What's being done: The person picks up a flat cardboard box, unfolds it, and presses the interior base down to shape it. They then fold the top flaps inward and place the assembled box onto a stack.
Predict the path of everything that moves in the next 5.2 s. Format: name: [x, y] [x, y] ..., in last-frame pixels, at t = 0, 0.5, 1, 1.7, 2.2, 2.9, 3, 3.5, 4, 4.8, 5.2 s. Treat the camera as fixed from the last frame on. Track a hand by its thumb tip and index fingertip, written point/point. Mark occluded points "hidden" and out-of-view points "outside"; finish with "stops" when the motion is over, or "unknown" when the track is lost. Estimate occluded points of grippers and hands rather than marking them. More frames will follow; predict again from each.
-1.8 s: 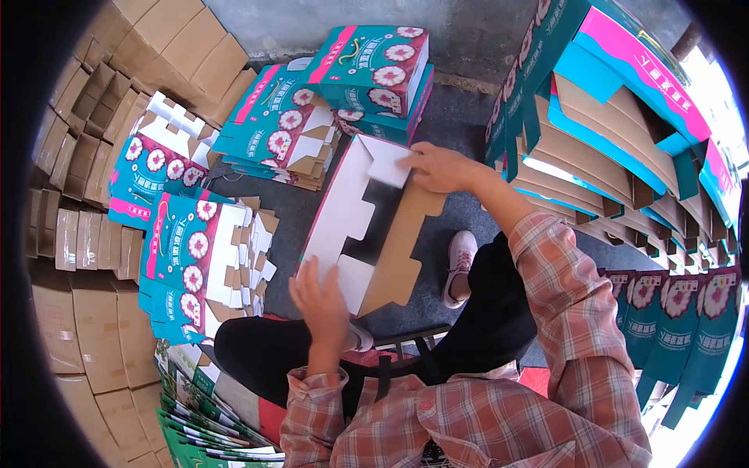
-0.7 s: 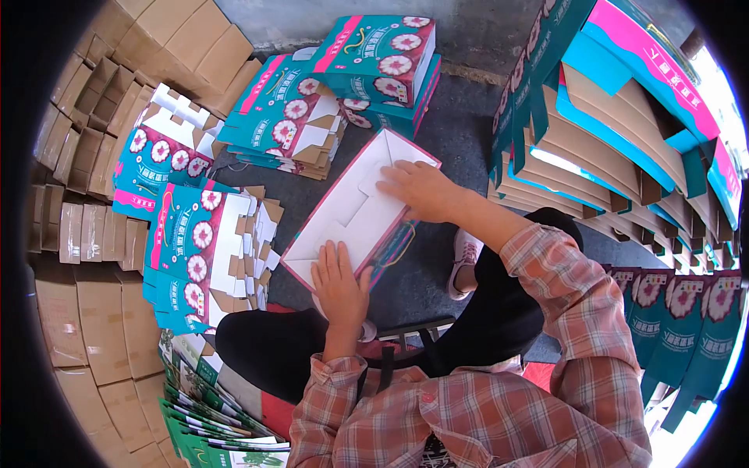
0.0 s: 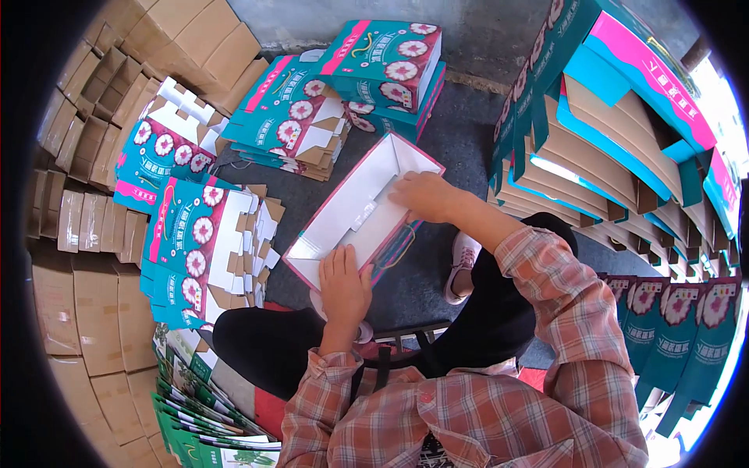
teal and pink printed cardboard gift box: [364, 219] [361, 221] [375, 225] stops
left hand: [368, 265]/[350, 244] [269, 256]/[293, 249] [299, 263]/[312, 254] [290, 264]/[296, 254] [319, 246]/[314, 238] [327, 248]/[319, 243] [326, 249]/[320, 243] [332, 252]/[323, 247] [336, 253]/[325, 248] [320, 259]/[314, 248] [309, 266]/[311, 259]
right hand: [416, 217]/[402, 199] [416, 128]/[414, 143] [427, 124]/[422, 154] [433, 175]/[426, 178] [420, 182]/[427, 180] [445, 196]/[445, 194] [438, 195]/[443, 197] [441, 193]/[443, 188] [432, 195]/[430, 186] [418, 162]/[424, 159] [423, 188]/[421, 169]

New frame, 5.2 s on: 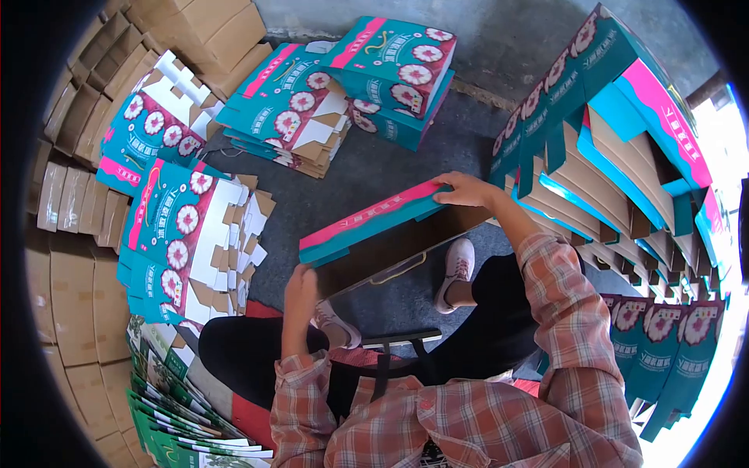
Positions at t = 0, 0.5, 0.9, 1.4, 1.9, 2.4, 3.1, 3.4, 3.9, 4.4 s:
teal and pink printed cardboard gift box: [384, 236] [377, 239] [378, 240] [383, 240] [380, 239] [381, 240] [380, 238] [381, 238] [384, 238] [368, 224]
left hand: [310, 270]/[311, 262] [307, 265]/[311, 258] [337, 265]/[302, 239] [341, 273]/[301, 240] [341, 274]/[300, 239] [339, 269]/[303, 236] [331, 262]/[324, 263] [321, 255]/[315, 252] [335, 261]/[326, 260] [322, 265]/[315, 255]
right hand: [435, 197]/[432, 178] [428, 220]/[414, 180] [427, 218]/[414, 178] [436, 204]/[451, 209] [437, 240]/[447, 220] [445, 245]/[444, 222] [445, 243]/[442, 221] [439, 232]/[442, 209] [425, 209]/[446, 193] [414, 193]/[439, 169]

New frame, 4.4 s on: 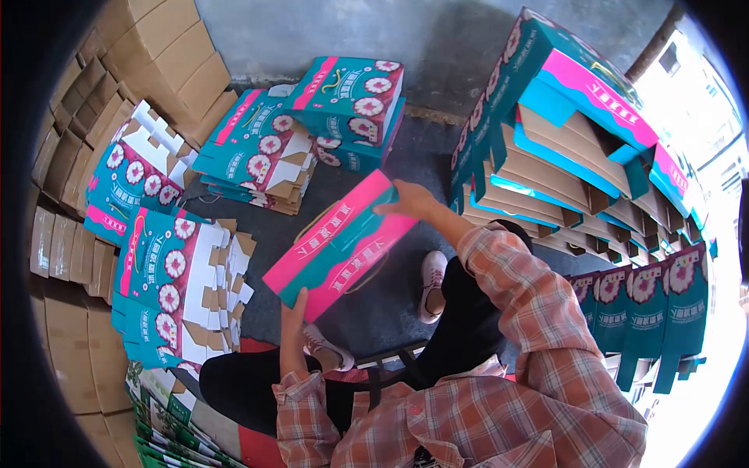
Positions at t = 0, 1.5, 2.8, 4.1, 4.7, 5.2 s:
teal and pink printed cardboard gift box: [342, 246] [320, 260] stops
left hand: [305, 286]/[298, 280] [285, 281]/[255, 282] [512, 271]/[499, 251] [445, 295]/[435, 273] [426, 304]/[418, 285] [399, 287]/[394, 271]
right hand: [377, 210]/[397, 187] [389, 230]/[383, 206] [558, 319]/[550, 328] [543, 295]/[539, 293] [505, 223]/[500, 218] [501, 232]/[497, 229]

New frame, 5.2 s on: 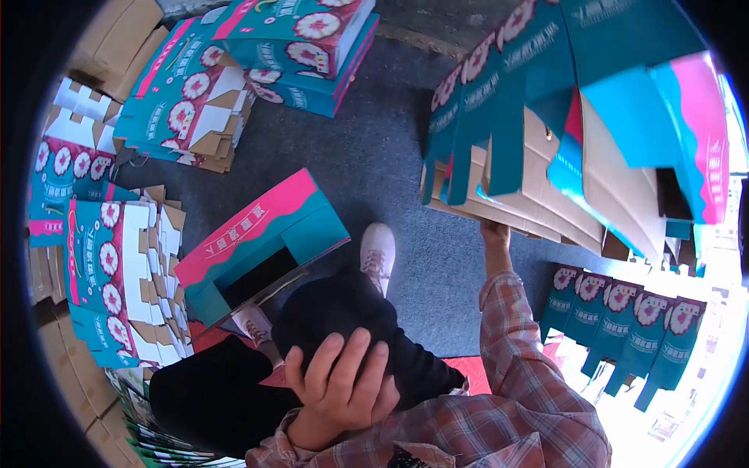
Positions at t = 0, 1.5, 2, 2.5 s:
left hand: [388, 377]/[377, 347] [399, 360]/[402, 336] [400, 362]/[406, 341] [398, 374]/[405, 350]
right hand: [507, 204]/[501, 199] [528, 195]/[510, 174] [506, 170]/[495, 160] [525, 200]/[506, 186]

